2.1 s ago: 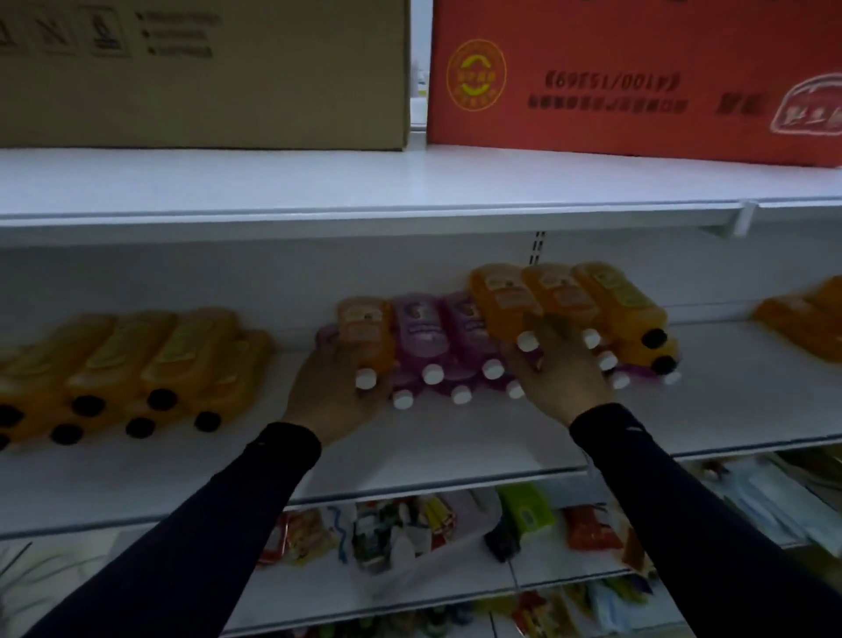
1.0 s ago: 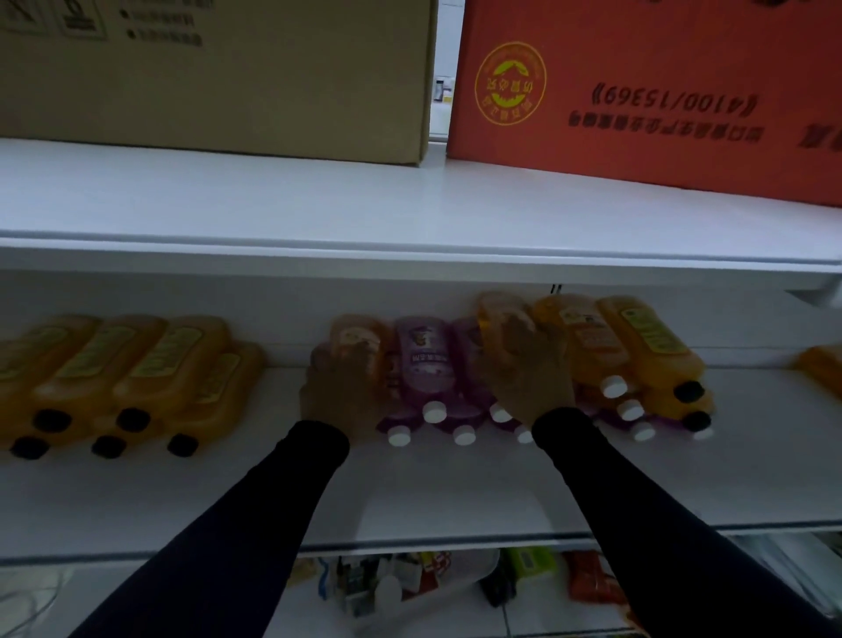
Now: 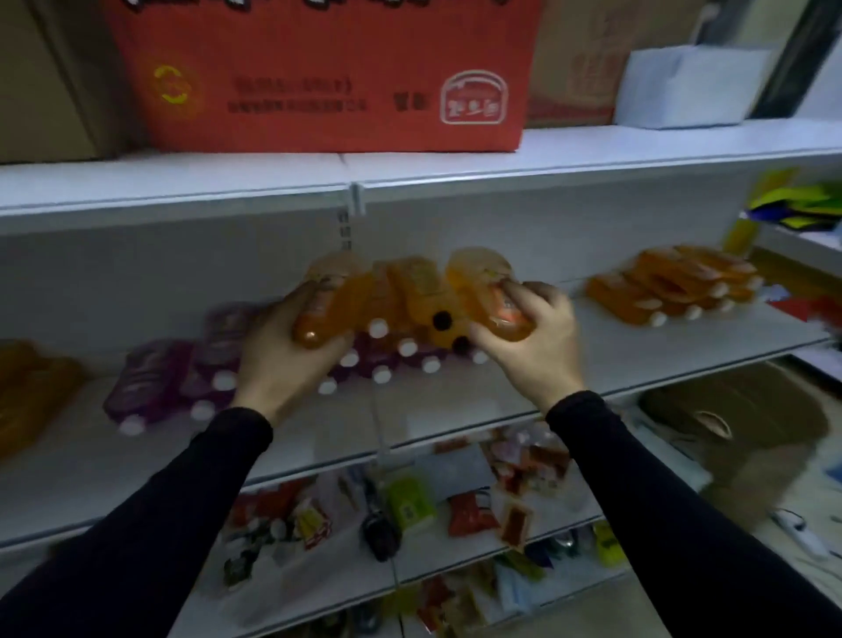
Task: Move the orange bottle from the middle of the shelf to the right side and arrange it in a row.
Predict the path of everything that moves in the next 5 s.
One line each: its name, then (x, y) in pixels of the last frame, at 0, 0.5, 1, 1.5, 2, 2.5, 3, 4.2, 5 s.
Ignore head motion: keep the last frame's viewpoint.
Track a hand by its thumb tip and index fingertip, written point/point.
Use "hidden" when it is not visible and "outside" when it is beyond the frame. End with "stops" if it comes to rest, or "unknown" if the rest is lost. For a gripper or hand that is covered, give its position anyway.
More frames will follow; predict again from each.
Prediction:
orange bottle with white cap: (331, 300) (574, 297) (562, 317) (572, 316) (570, 306) (584, 305) stops
orange bottle with white cap: (491, 293) (702, 324) (663, 298) (625, 285) (624, 281) (628, 278) (639, 279) stops
orange bottle with black cap: (422, 291) (422, 291) (422, 291) (422, 291) (422, 291) (422, 291) (422, 291) (507, 273) (514, 288)
orange bottle with black cap: (450, 329) (450, 329) (450, 329) (450, 329) (450, 329) (450, 329) (450, 329) (447, 299) (457, 303)
left hand: (353, 333)/(335, 284) (614, 322)/(600, 282) (603, 327)/(576, 305) (620, 327)/(585, 298) (615, 313)/(582, 290) (614, 305)/(592, 295) (508, 303)/(475, 296) (481, 312)/(444, 296) (487, 324)/(464, 310)
right hand: (469, 330)/(494, 290) (710, 344)/(738, 309) (674, 303)/(686, 284) (648, 297)/(647, 274) (642, 289)/(644, 263) (643, 284)/(635, 266) (553, 314)/(534, 293) (503, 301)/(510, 271) (524, 320)/(514, 276)

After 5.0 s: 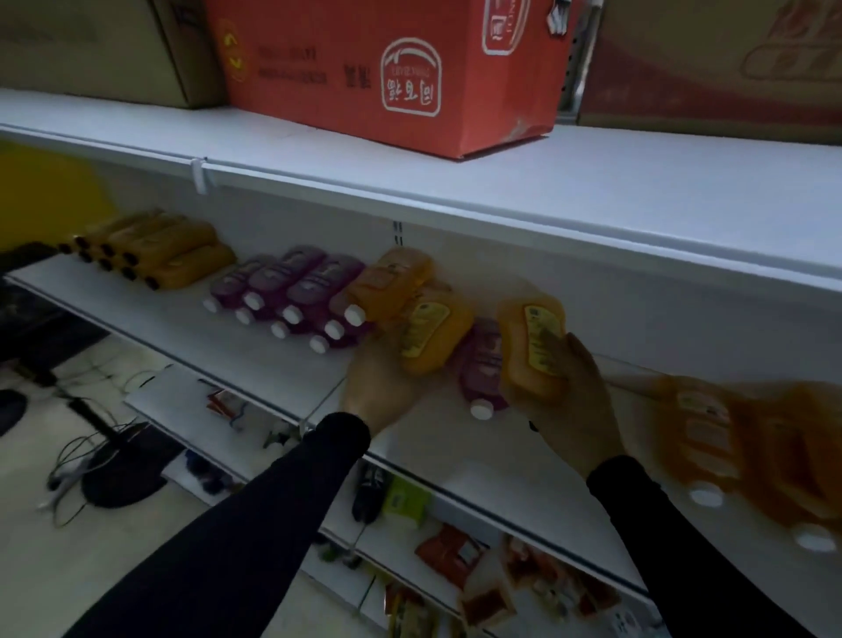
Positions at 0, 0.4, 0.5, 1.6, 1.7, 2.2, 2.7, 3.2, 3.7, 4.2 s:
orange bottle with black cap: (533, 349) (347, 300) (274, 295) (201, 248) (197, 251) (208, 256) (218, 261) (213, 267) stops
orange bottle with black cap: (432, 330) (227, 298) (174, 299) (95, 220) (96, 215) (113, 211) (129, 208) (121, 212) hidden hidden
left hand: (446, 370)/(434, 341) (243, 333)/(219, 300) (186, 332)/(161, 291) (96, 242)/(87, 218) (100, 234)/(95, 212) unknown
right hand: (504, 392)/(534, 334) (306, 354)/(336, 285) (234, 341)/(259, 280) (166, 265)/(197, 248) (167, 269)/(194, 251) unknown

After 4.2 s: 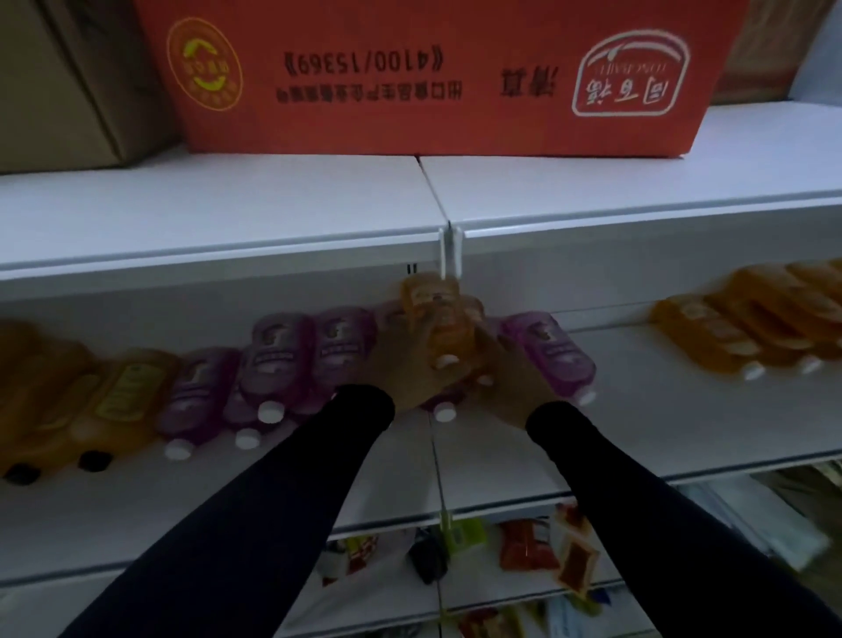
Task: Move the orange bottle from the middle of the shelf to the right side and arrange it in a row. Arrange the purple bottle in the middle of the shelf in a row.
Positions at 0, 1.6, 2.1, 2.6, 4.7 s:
orange bottle with white cap: (429, 309) (730, 302) (741, 305) (755, 308) hidden
orange bottle with white cap: (467, 335) outside outside outside hidden
purple bottle with white cap: (200, 395) hidden hidden hidden (205, 377)
purple bottle with white cap: (443, 399) (443, 399) (443, 399) (443, 399) (426, 362)
left hand: (470, 367)/(446, 309) (768, 334)/(742, 296) (816, 320)/(766, 299) (790, 326)/(771, 301) (234, 378)/(217, 369)
right hand: (466, 379)/(472, 324) outside outside (838, 299)/outside (309, 388)/(338, 360)

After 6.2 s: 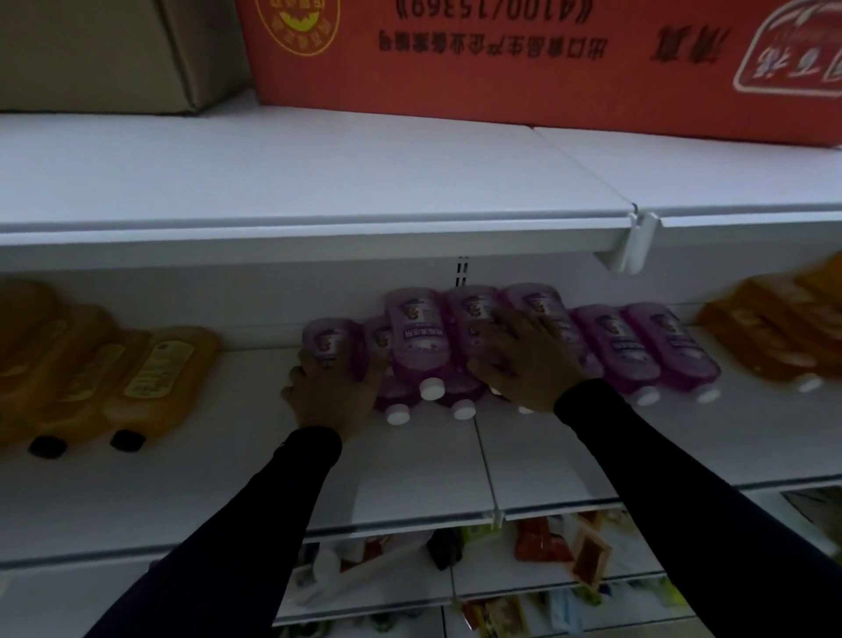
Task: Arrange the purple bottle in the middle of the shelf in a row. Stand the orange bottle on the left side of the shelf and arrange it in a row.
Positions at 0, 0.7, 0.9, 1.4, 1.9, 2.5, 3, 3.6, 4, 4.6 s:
orange bottle with black cap: outside outside outside outside outside (2, 327) (127, 353) (131, 346) stops
purple bottle with white cap: (330, 349) (361, 358) (361, 364) (361, 364) (361, 364) (361, 364) (361, 364) hidden hidden hidden
purple bottle with white cap: (385, 366) (417, 365) (416, 363) (416, 363) (416, 363) (416, 363) (416, 363) hidden hidden hidden
purple bottle with white cap: (420, 337) (451, 334) (449, 331) (449, 331) (449, 331) (449, 331) (449, 331) hidden hidden hidden
purple bottle with white cap: (476, 325) (513, 322) (521, 328) hidden hidden hidden hidden hidden hidden hidden
purple bottle with white cap: (542, 322) (584, 325) (581, 330) hidden hidden hidden hidden hidden hidden hidden
purple bottle with white cap: (459, 389) (497, 387) (496, 396) hidden hidden hidden hidden hidden hidden hidden
purple bottle with white cap: (520, 397) (566, 396) hidden hidden hidden hidden hidden hidden hidden hidden
purple bottle with white cap: (585, 358) (623, 356) (624, 381) hidden hidden hidden hidden hidden hidden hidden
purple bottle with white cap: (618, 347) (657, 349) (649, 345) hidden hidden hidden hidden hidden hidden hidden
purple bottle with white cap: (672, 347) (701, 344) hidden hidden hidden hidden hidden hidden hidden hidden
left hand: (383, 354)/(343, 341) (377, 377)/(373, 362) (335, 388)/(309, 365) outside outside outside outside outside outside outside
right hand: (474, 363)/(474, 326) (499, 339)/(497, 315) (430, 341)/(429, 319) (151, 401)/(161, 354) outside outside (67, 375)/(99, 329) outside outside outside

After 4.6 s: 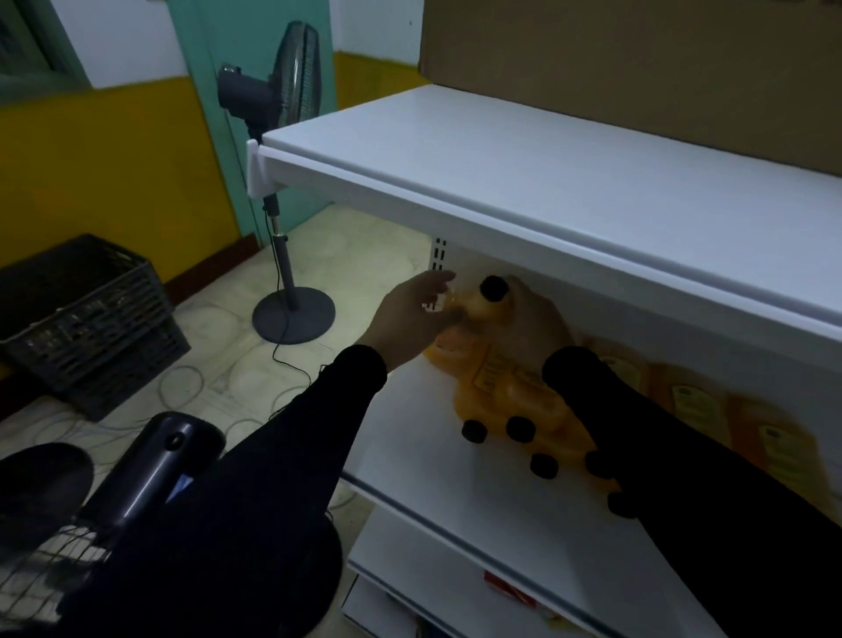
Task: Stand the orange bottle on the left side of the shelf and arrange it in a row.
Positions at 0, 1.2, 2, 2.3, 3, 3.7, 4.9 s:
orange bottle with black cap: (471, 322) (456, 304) (471, 278) stops
orange bottle with black cap: (533, 388) (533, 388) (540, 372) (523, 366) (443, 331) (446, 328) (447, 326)
orange bottle with black cap: (484, 391) (484, 391) (484, 391) (484, 391) (484, 391) (484, 391) (514, 344)
left hand: (462, 310)/(452, 276) (444, 428)/(425, 371) (503, 408)/(511, 361) (515, 413)/(510, 366) (426, 438)/(394, 380) (429, 442)/(401, 380) (472, 440)/(453, 394)
right hand: (469, 325)/(473, 301) (453, 310)/(488, 276) (545, 391)/(555, 329) (541, 343)/(550, 291) (435, 322)/(452, 281) (445, 323)/(479, 278) (501, 354)/(508, 312)

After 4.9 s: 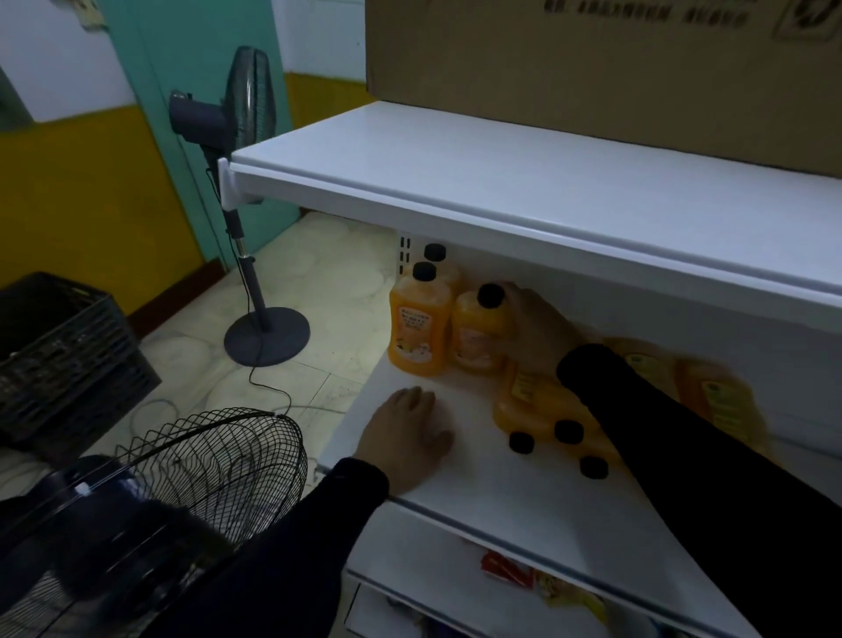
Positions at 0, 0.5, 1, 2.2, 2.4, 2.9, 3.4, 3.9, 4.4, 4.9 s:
orange bottle with black cap: (480, 330) (483, 316) (492, 288) stops
orange bottle with black cap: (574, 408) (574, 408) (574, 408) (559, 373) (509, 360) (484, 339) stops
orange bottle with black cap: (524, 401) (524, 401) (524, 401) (524, 401) (524, 401) (524, 401) (524, 401) (529, 390) (551, 339) (548, 334)
left hand: (452, 426)/(431, 386) (438, 437)/(417, 388) (438, 435)/(418, 388) (554, 390)/(535, 355) (490, 378)/(480, 345) (435, 433)/(402, 385) (434, 433)/(403, 383) (444, 440)/(419, 392) (478, 457)/(458, 403) (481, 454)/(460, 401)
right hand: (470, 342)/(473, 303) (491, 317)/(502, 284) (519, 336)/(539, 287) (557, 376)/(570, 299) (507, 358)/(526, 292) (477, 338)/(502, 287) (476, 340)/(505, 286) (508, 449)/(516, 380) (547, 323)/(555, 303) (558, 334)/(566, 304)

